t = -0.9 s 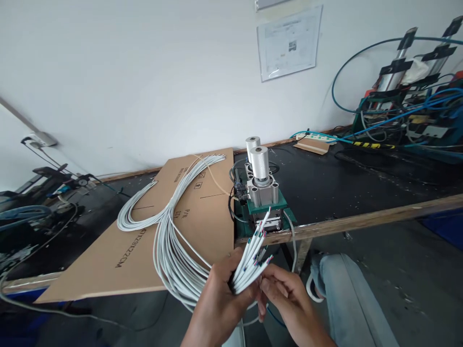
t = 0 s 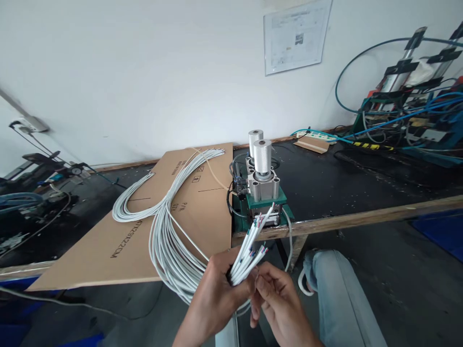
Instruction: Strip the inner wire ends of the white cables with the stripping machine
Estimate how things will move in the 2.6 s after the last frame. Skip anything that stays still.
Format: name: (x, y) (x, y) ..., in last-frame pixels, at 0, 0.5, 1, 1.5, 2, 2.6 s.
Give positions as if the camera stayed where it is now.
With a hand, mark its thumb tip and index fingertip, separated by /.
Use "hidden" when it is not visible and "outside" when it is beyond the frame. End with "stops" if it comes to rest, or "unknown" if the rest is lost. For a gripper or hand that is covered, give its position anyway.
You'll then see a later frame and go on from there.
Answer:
bundle of white cables: (243, 265) (248, 265) (246, 266) (238, 264) (250, 270) (253, 263)
single white cable: (247, 304) (250, 307) (249, 301) (256, 282) (259, 297) (261, 297)
left hand: (255, 279)/(251, 289) (255, 279)/(252, 288) (250, 281)/(245, 288) (253, 262)/(249, 280) (246, 274)/(252, 274) (251, 267)/(253, 267)
right hand: (258, 279)/(253, 292) (256, 278)/(251, 293) (255, 280)/(247, 289) (264, 269)/(256, 275) (267, 265)/(261, 260) (263, 267)/(250, 256)

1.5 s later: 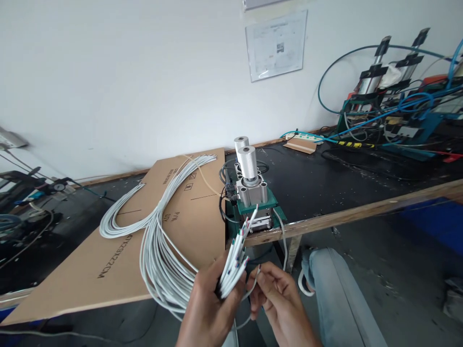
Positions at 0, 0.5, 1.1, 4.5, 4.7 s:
bundle of white cables: (231, 273) (245, 277) (247, 270) (249, 294) (256, 290)
single white cable: (250, 290) (255, 305) (257, 305) hidden hidden
left hand: (246, 269)/(243, 289) (242, 283)/(247, 282) (245, 275)/(247, 275) (269, 315)/(250, 313) (270, 314)/(251, 309)
right hand: (258, 275)/(250, 282) (261, 271)/(256, 266) (257, 274)/(244, 264) (251, 346)/(247, 344) (292, 263)/(276, 261)

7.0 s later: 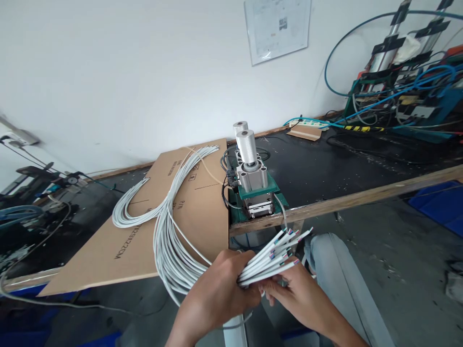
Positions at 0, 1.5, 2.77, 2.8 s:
bundle of white cables: (257, 268) (244, 261) (254, 268) (255, 267)
single white cable: (260, 289) (249, 296) (259, 297) (259, 297)
left hand: (247, 285)/(264, 289) (249, 278)/(246, 284) (253, 285)/(264, 286) (253, 285)/(265, 286)
right hand: (254, 278)/(257, 295) (256, 276)/(253, 285) (252, 279)/(258, 296) (252, 279)/(258, 296)

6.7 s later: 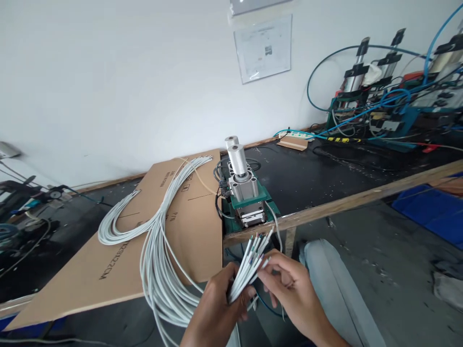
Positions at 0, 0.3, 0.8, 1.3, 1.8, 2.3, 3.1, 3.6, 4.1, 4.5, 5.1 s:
bundle of white cables: (244, 276) (229, 277) (251, 281) (245, 280) (241, 284) (242, 283) (242, 282) (230, 281) stops
single white cable: (259, 272) (254, 302) (254, 306) (253, 310) (252, 314) (251, 315) (257, 318) (248, 317) (248, 313) stops
left hand: (255, 284)/(248, 292) (241, 275)/(242, 284) (255, 301)/(259, 282) (249, 297)/(251, 300) (248, 291)/(250, 296) (248, 294)/(248, 301) (249, 292)/(244, 304) (245, 279)/(241, 305) (247, 275)/(242, 301) (245, 273)/(242, 297) (245, 270)/(242, 294)
right hand: (262, 268)/(260, 275) (265, 279)/(255, 290) unknown

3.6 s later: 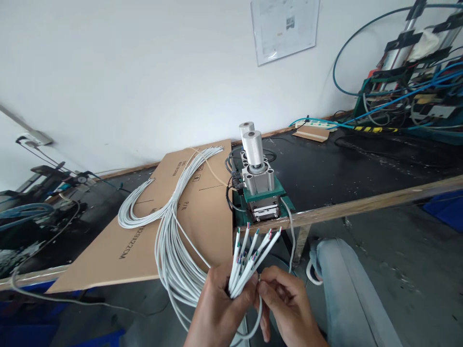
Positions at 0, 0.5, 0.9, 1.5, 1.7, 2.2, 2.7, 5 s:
bundle of white cables: (241, 276) (240, 273) (243, 274) (243, 273) (242, 275) (246, 274) (247, 272) (231, 255)
single white cable: (259, 313) (259, 310) (260, 310) (261, 309) (260, 309) (261, 308) (262, 305) (263, 239)
left hand: (257, 275)/(252, 301) (259, 272)/(253, 297) (257, 269)/(252, 292) (256, 266)/(252, 289) (254, 269)/(252, 290) (255, 275)/(256, 286) (258, 271)/(258, 283) (252, 239)/(246, 252)
right hand: (259, 283)/(256, 301) (259, 281)/(257, 299) (259, 279)/(256, 296) (258, 277)/(256, 296) (258, 278)/(254, 294) (259, 276)/(258, 295) (261, 275)/(256, 291) (271, 225)/(260, 219)

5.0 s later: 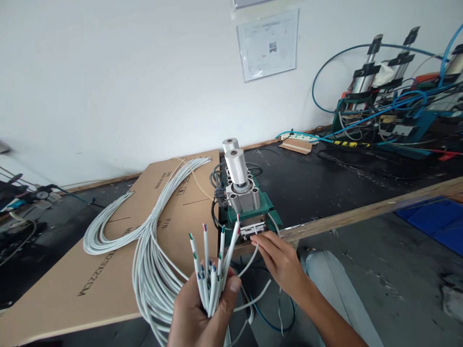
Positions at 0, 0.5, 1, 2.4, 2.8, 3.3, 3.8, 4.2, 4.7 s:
bundle of white cables: (213, 289) (215, 291) hidden (217, 303) (228, 305) (232, 304) (242, 301) (238, 301) (229, 296)
single white cable: (250, 262) (253, 268) outside hidden hidden hidden hidden hidden hidden
single white cable: hidden hidden hidden (233, 343) outside outside outside outside (238, 345)
right hand: (259, 245)/(247, 239) (260, 253)/(248, 249) outside (234, 318)/(231, 332) (237, 323)/(243, 345) (240, 321)/(244, 339) (238, 327)/(234, 335) (242, 322)/(243, 338) (243, 313)/(240, 329)

